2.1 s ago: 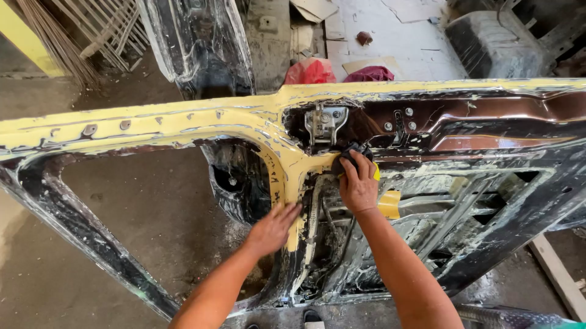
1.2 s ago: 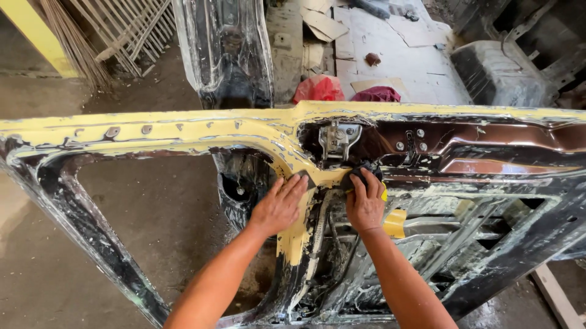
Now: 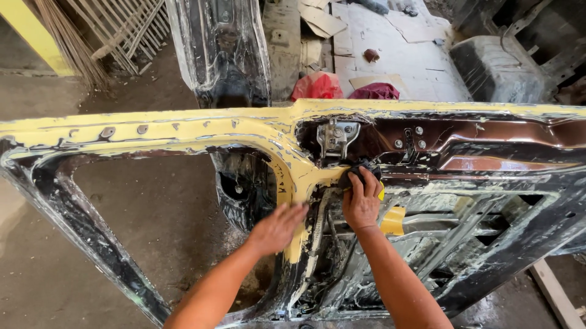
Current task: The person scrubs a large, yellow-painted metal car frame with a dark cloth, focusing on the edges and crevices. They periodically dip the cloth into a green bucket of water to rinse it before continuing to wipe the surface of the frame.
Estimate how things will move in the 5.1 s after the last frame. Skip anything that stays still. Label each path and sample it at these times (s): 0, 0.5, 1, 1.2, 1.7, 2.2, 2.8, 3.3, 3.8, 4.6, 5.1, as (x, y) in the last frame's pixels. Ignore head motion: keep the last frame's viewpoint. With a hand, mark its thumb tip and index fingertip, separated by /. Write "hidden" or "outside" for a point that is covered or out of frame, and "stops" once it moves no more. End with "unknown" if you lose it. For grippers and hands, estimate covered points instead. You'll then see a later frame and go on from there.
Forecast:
dark gray and yellow cloth: (362, 177) (358, 179) (340, 200) (329, 226) (319, 231) (306, 216) (278, 168) (297, 194) (278, 129) (281, 136) (281, 134)
small dark sandpaper piece: (305, 207) (308, 189) (307, 193) (307, 193) (306, 200) (310, 202) (326, 199) (338, 198) (305, 171) (303, 172) (296, 179)
left hand: (287, 228)/(285, 217) (302, 211)/(305, 182) (293, 219)/(302, 202) (290, 208)/(306, 201) (303, 210)/(302, 205) (300, 221)/(294, 211) (280, 174)/(266, 156) (293, 211)/(308, 200) (270, 137)/(270, 120) (289, 145)/(272, 127) (283, 148)/(275, 128)
right hand: (350, 190)/(350, 173) (348, 191)/(350, 174) (343, 207)/(343, 193) (337, 215)/(333, 203) (324, 222)/(315, 207) (309, 212)/(307, 205) (319, 202)/(323, 192) (336, 196)/(342, 189) (302, 178)/(302, 168) (297, 205)/(294, 177) (295, 209)/(286, 183)

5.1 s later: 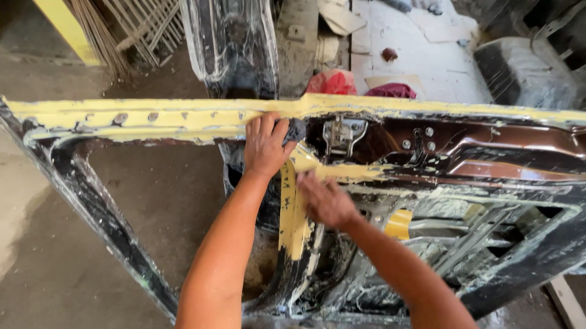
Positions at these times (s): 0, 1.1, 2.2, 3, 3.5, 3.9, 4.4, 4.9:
dark gray and yellow cloth: (292, 131) (292, 133) (294, 133) (292, 135) (293, 134) (293, 133) (318, 156) (290, 130)
small dark sandpaper piece: (305, 176) (301, 198) (301, 198) (304, 185) (360, 174) (350, 173) (343, 167) (316, 166)
left hand: (294, 144)/(286, 124) (292, 145)/(285, 123) (293, 145)/(286, 126) (297, 146)/(287, 128) (297, 145)/(287, 128) (297, 144)/(287, 128) (320, 167)/(315, 151) (284, 143)/(288, 114)
right hand: (303, 206)/(295, 180) (306, 224)/(293, 202) (305, 228)/(293, 207) (312, 206)/(299, 188) (353, 203)/(355, 177) (346, 201)/(346, 177) (330, 196)/(335, 169) (303, 202)/(311, 173)

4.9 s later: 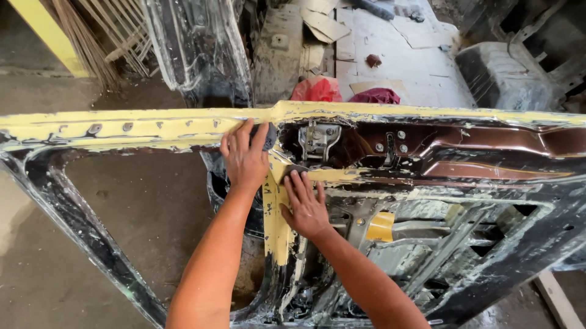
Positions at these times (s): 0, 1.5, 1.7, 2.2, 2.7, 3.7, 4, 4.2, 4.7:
small dark sandpaper piece: (295, 172) (282, 170) (295, 183) (284, 199) (287, 200) (281, 187) (279, 217) (282, 167) (279, 153)
right hand: (283, 208)/(291, 179) (279, 201)/(276, 175) (292, 214)/(290, 188) (288, 227)/(282, 202) (290, 228)/(287, 203) (280, 214)/(275, 187) (291, 239)/(277, 221) (288, 201)/(279, 178) (280, 186)/(273, 160)

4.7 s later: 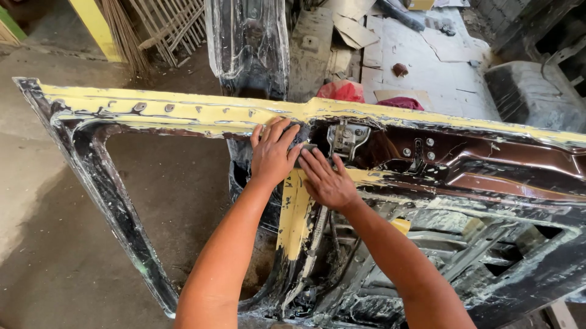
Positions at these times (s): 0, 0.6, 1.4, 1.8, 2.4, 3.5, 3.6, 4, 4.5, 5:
dark gray and yellow cloth: (297, 134) (296, 138) (314, 155) (315, 158) (318, 166) stops
small dark sandpaper piece: (309, 151) (310, 157) (381, 186) (398, 188) (404, 186) (404, 187) (373, 182) (398, 184) (386, 182) (381, 182)
left hand: (299, 146)/(296, 129) (298, 141)/(292, 129) (315, 170)/(312, 149) (316, 176)/(314, 155) (320, 184)/(319, 165) (320, 175)/(323, 159) stops
right hand: (306, 183)/(302, 157) (303, 193)/(304, 165) (364, 212)/(375, 187) (374, 205)/(396, 185) (380, 204)/(401, 184) (377, 201)/(404, 185) (345, 199)/(369, 178) (364, 198)/(399, 182) (355, 194)/(385, 179) (351, 195)/(384, 175)

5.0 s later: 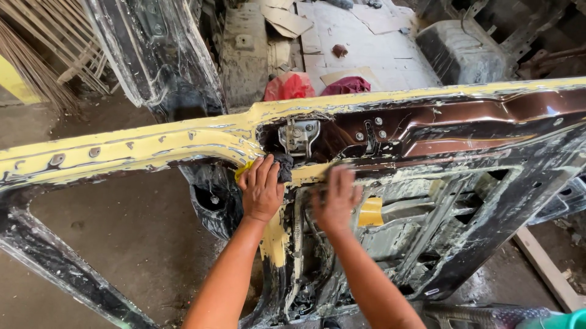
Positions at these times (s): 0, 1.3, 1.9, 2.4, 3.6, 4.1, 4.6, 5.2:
dark gray and yellow cloth: (277, 167) (278, 169) (276, 170) (300, 177) (264, 194) (265, 229) (267, 243) (269, 243)
small dark sandpaper piece: (339, 172) (346, 171) (355, 173) (373, 168) (281, 181) (285, 197) (269, 228) (269, 204)
left hand: (279, 182)/(277, 165) (278, 183)/(278, 166) (280, 183)/(277, 166) (312, 186)/(315, 173) (269, 205)/(255, 191) (268, 227)/(264, 222) (257, 232)/(259, 228) (259, 231)/(263, 229)
right hand: (314, 190)/(339, 165) (332, 191)/(345, 167) (338, 186)/(359, 167) (357, 182)/(366, 167) (282, 206)/(287, 183) (290, 223)/(281, 202) (290, 247)/(270, 235) (279, 221)/(264, 203)

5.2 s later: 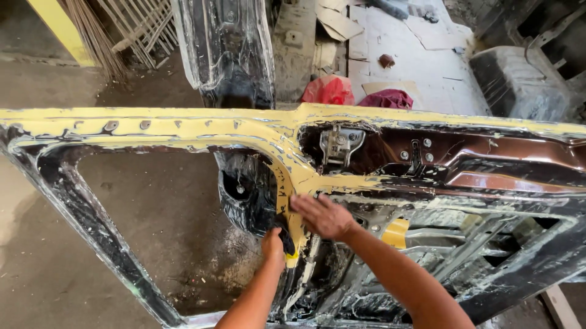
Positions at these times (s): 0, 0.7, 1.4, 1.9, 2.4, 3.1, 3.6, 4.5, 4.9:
dark gray and yellow cloth: (286, 239) (285, 239) (287, 240) (287, 237) (289, 228) (294, 234) (358, 233) outside outside
small dark sandpaper piece: (296, 202) (296, 204) (293, 230) (298, 229) (294, 217) (326, 191) (380, 234) outside outside
left hand: (278, 226)/(281, 225) (278, 226)/(283, 225) (278, 225)/(281, 224) (279, 224)/(282, 223) (284, 216)/(285, 214) (289, 231)/(290, 226) (353, 231)/(358, 225) outside outside
right hand: (302, 220)/(291, 200) (300, 224)/(290, 203) (304, 248)/(289, 231) (312, 247)/(294, 232) (315, 224)/(293, 219) (325, 198)/(327, 182) (397, 236)/(382, 227) outside outside

